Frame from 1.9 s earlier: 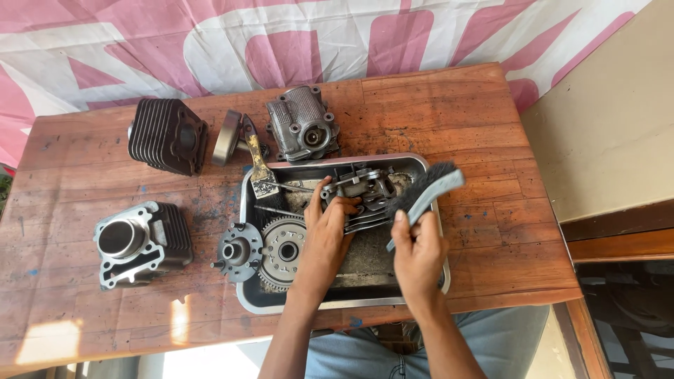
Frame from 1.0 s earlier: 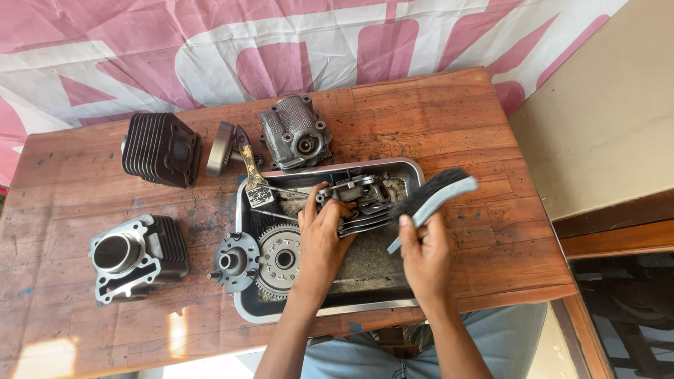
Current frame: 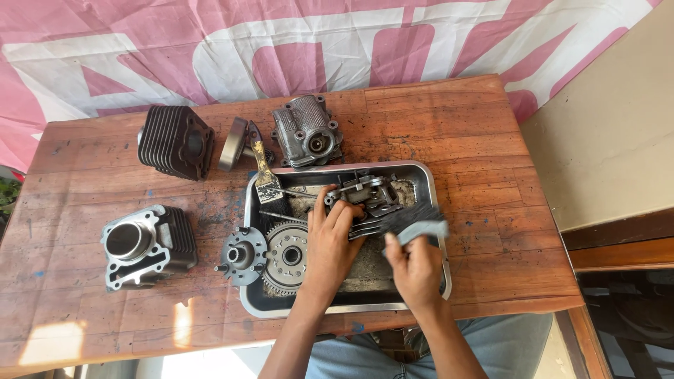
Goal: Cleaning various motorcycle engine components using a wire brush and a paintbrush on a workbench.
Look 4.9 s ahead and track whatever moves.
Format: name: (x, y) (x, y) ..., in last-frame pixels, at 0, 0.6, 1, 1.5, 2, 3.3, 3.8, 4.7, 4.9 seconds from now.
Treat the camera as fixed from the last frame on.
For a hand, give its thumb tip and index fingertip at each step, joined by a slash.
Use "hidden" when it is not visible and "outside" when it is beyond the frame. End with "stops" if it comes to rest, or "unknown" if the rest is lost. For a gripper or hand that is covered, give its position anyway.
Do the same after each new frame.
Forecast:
wire brush with grey-blue handle: (416, 225) (415, 229) (436, 217) (427, 232) (426, 237) (438, 222) (423, 217) (427, 195) (425, 183)
right hand: (382, 233)/(393, 248) (383, 232)/(397, 249) (403, 229)/(408, 217) (398, 237)/(399, 233) (398, 240)/(399, 243) (411, 227)/(406, 229) (400, 228)/(404, 235) (410, 215)/(409, 203) (412, 203)/(411, 210)

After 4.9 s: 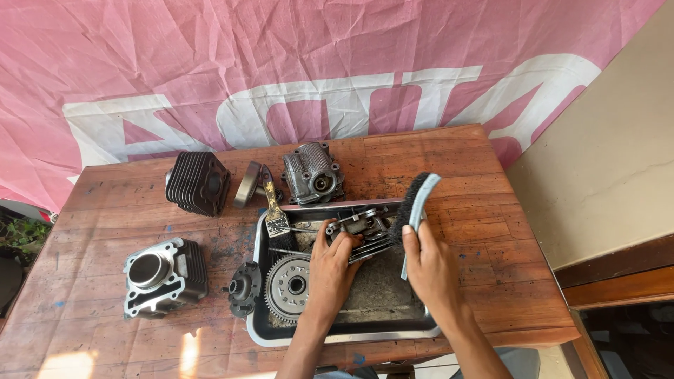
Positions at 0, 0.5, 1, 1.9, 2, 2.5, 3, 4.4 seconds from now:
wire brush with grey-blue handle: (416, 213) (391, 221) (415, 221) (433, 226) (450, 220) (456, 249) (428, 239) (434, 259)
right hand: (405, 231)/(405, 238) (387, 245)/(391, 255) (403, 240)/(397, 257) (420, 249)/(412, 252) (424, 247)/(419, 255) (427, 267)/(429, 290) (402, 253)/(407, 254) (402, 264)/(401, 262)

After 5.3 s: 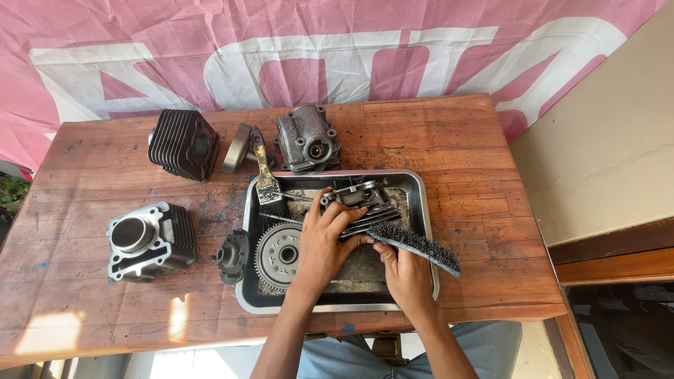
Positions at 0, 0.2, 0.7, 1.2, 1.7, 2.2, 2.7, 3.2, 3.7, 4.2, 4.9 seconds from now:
wire brush with grey-blue handle: (415, 246) (415, 246) (414, 246) (422, 239) (424, 237) (432, 234) (440, 230) (426, 233) (419, 234) (415, 233) (417, 221)
left hand: (371, 239)/(363, 208) (371, 239)/(364, 207) (351, 235)/(352, 214) (354, 235)/(356, 217) (354, 233)/(356, 216) (355, 233)/(358, 217) (354, 232)/(357, 216) (354, 232)/(357, 216) (354, 232)/(358, 215) (353, 233)/(357, 212) (352, 237)/(353, 216)
right hand: (377, 245)/(384, 234) (383, 244)/(383, 237) (384, 246)/(385, 253) (389, 241)/(387, 245) (395, 238)/(389, 247) (404, 238)/(396, 236) (407, 234)/(404, 239) (394, 238)/(392, 248) (393, 241)/(386, 250) (391, 241)/(380, 246) (405, 233)/(389, 248)

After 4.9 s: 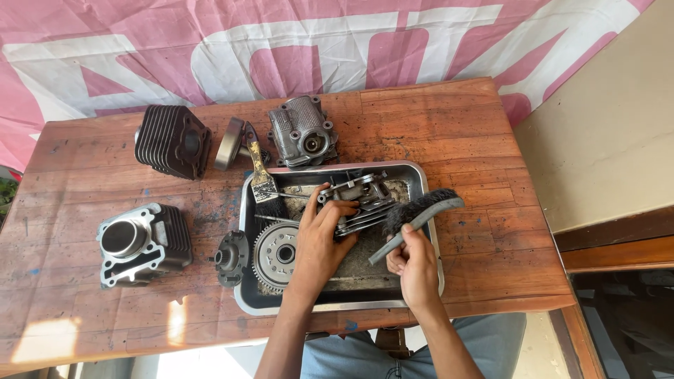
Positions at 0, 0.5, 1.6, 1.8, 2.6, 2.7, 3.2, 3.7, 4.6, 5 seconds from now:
wire brush with grey-blue handle: (418, 218) (408, 222) (384, 228) (399, 221) (386, 233) (396, 229) (393, 225) (392, 229) (383, 230) (397, 218)
right hand: (407, 231)/(390, 246) (398, 235)/(382, 255) (366, 245)/(362, 266) (381, 237)/(375, 254) (389, 261)/(377, 271) (400, 256)/(389, 268) (401, 259)/(400, 230) (399, 259)/(397, 236) (398, 270)/(400, 242) (408, 258)/(406, 233)

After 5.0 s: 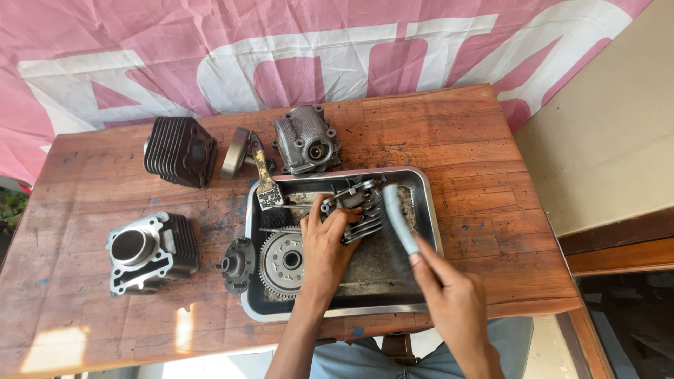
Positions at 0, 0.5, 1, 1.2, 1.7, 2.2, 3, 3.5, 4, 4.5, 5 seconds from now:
wire brush with grey-blue handle: (400, 223) (412, 228) (401, 244) (427, 233) (425, 210) (417, 216) (423, 220) (430, 216) (428, 221) (422, 220) (411, 224)
right hand: (413, 262)/(410, 238) (434, 259)/(423, 241) (411, 287)/(415, 256) (436, 270)/(437, 246) (423, 239)/(420, 214) (390, 246)/(407, 222) (395, 243)/(407, 222) (400, 238)/(412, 225) (400, 237)/(405, 231) (394, 239)/(399, 234) (381, 240)/(387, 234)

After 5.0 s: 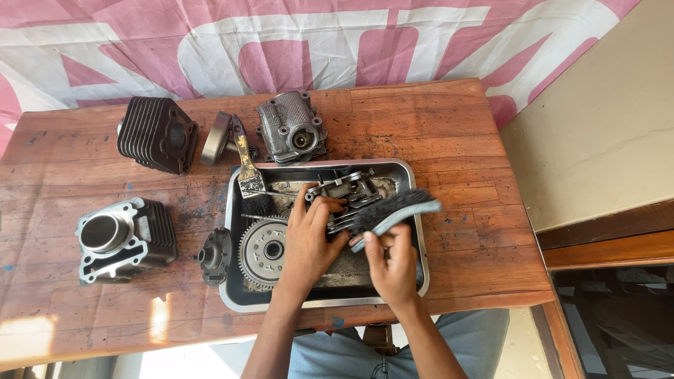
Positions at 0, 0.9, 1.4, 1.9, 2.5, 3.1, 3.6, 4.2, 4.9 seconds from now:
wire brush with grey-blue handle: (394, 215) (417, 202) (392, 218) (403, 210) (425, 217) (410, 191) (385, 203) (341, 211) (384, 200)
left hand: (345, 232)/(343, 212) (346, 228)/(339, 211) (342, 229)/(337, 209) (344, 229)/(340, 209) (342, 230)/(333, 200) (351, 227)/(339, 208) (349, 229)/(301, 174) (337, 227)/(299, 177) (349, 226)/(341, 204)
right hand: (363, 230)/(370, 224) (386, 222)/(391, 211) (363, 235)/(373, 231) (375, 228)/(380, 218) (387, 230)/(401, 217) (381, 213)/(389, 207) (360, 222)/(368, 215) (332, 232)/(341, 227) (357, 220)/(372, 242)

